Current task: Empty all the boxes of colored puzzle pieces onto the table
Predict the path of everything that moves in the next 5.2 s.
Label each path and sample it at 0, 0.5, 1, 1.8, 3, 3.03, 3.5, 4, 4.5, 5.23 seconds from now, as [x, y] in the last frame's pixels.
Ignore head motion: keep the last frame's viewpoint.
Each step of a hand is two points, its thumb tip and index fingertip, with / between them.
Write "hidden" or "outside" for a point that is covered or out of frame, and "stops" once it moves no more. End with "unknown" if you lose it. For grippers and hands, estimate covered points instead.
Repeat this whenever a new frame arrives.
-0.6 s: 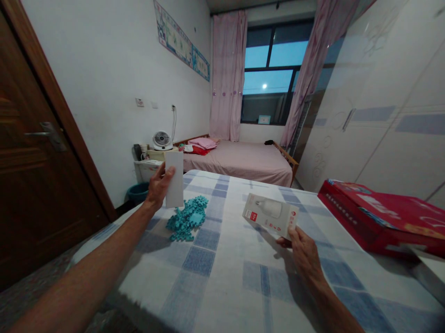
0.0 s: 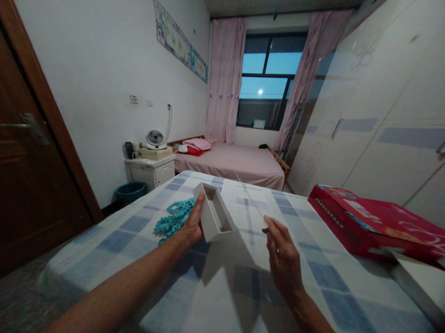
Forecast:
shallow white box: [215, 214] [225, 230] [239, 231] [212, 190] stops
white card with light bulb picture: [252, 200] [234, 219] [246, 220] [213, 183] stops
deep white box: [416, 292] [416, 292] [416, 292] [416, 292] outside outside [389, 307] [267, 243] [230, 228] [151, 207]
white card with colorful print: [425, 278] [425, 278] [425, 278] [425, 278] [438, 303] [439, 305] [350, 282] [241, 225] [228, 198] [274, 216]
lime green puzzle pieces: hidden hidden hidden hidden outside outside [391, 295] [273, 233] [235, 219] [163, 208]
left hand: [204, 193]/[214, 197] [222, 202]/[234, 206] [224, 208]/[234, 212] [226, 213]/[231, 221] [233, 219]/[234, 225] [234, 219]/[235, 226] [247, 232]/[246, 238] unknown
right hand: [271, 237]/[263, 220] [258, 252]/[244, 230] [257, 227]/[249, 228] [235, 197]/[237, 195] outside outside outside/[389, 307] [267, 252]/[258, 230] [256, 230]/[248, 217] [283, 234]/[278, 240]

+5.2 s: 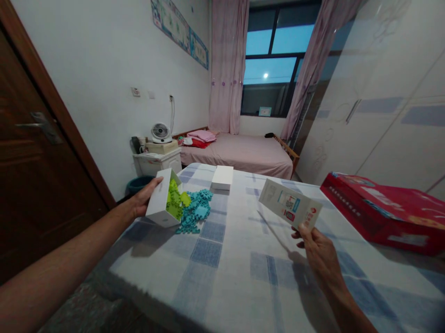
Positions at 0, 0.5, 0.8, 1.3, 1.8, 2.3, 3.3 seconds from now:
deep white box: [165, 199] [183, 196] [176, 185] [165, 167] [246, 214] [244, 224] [242, 181]
white card with colorful print: [290, 205] [282, 209] [280, 210] [280, 210] [266, 199] [252, 218] [243, 172]
lime green puzzle pieces: [177, 200] [196, 211] stops
left hand: [168, 181]/[175, 187] [192, 178]/[187, 192] unknown
right hand: [299, 223]/[293, 229] [295, 227]/[288, 233] [292, 227]/[286, 235] [292, 227]/[285, 235] [282, 235]/[275, 214] [272, 247]/[265, 219] [250, 177]/[248, 183]

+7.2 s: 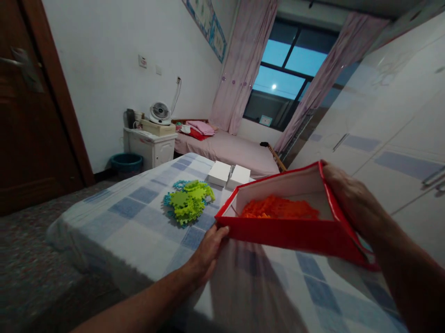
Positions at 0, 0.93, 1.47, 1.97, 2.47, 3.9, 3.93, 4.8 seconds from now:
red shoebox: [292, 217] [216, 164] [235, 180] [269, 182] [320, 246] [293, 190] [291, 190] [292, 200]
shoebox lid with white inside: hidden [365, 221] [365, 221] [365, 221] [365, 221] [365, 221] [365, 221] [375, 228]
orange puzzle pieces: [278, 209] [206, 193] [204, 215] stops
left hand: [231, 227]/[234, 223] [219, 227]/[214, 226] [228, 235]/[223, 232] [236, 239]/[236, 233] [245, 224]/[247, 218] [257, 218]/[253, 212] [257, 218]/[253, 212] [256, 218]/[253, 216]
right hand: [318, 159]/[304, 165] [218, 117]/[231, 134] unknown

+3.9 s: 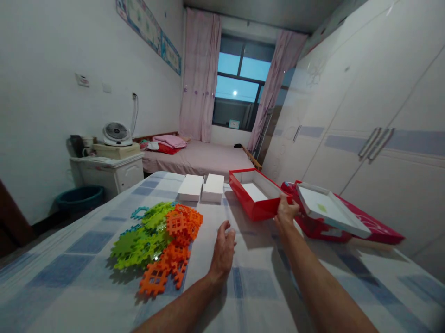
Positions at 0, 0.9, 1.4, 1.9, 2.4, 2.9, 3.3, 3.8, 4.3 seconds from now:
red shoebox: [255, 194] [258, 205] stops
shoebox lid with white inside: [330, 210] [334, 208] [287, 184] [252, 188] stops
large red printed carton: [313, 221] [313, 221] [313, 221] [313, 221] [323, 211] [325, 216] [336, 235] [368, 289] [366, 290]
left hand: [234, 229]/[230, 222] [233, 230]/[232, 226] [234, 230]/[233, 226] [235, 230]/[233, 227] [235, 230]/[232, 228] [232, 230]/[232, 229] [272, 280]/[286, 265] [296, 281]/[325, 272] [289, 271]/[313, 267]
right hand: [282, 193]/[287, 196] [324, 215]/[316, 214] [285, 200]/[282, 196] [287, 211]/[285, 209] [317, 220]/[319, 217] [326, 225]/[323, 228] unknown

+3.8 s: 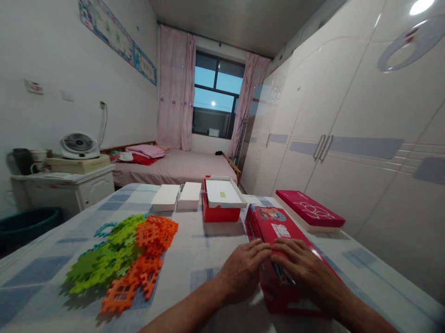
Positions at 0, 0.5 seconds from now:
left hand: [257, 268]/[278, 255] [252, 260]/[270, 253]
right hand: [280, 263]/[269, 259] [273, 251]/[263, 249]

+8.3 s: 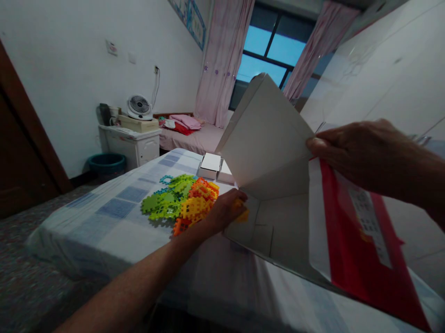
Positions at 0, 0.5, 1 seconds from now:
large red printed carton: [306, 199] [315, 202] [313, 203]
small bunch of yellow puzzle pieces: [240, 209] [206, 185] [204, 188]
left hand: [243, 207]/[247, 202] [208, 180]/[205, 171] [253, 230]/[257, 224]
right hand: [311, 144]/[323, 160] [333, 154]/[339, 169] [324, 148]/[337, 168]

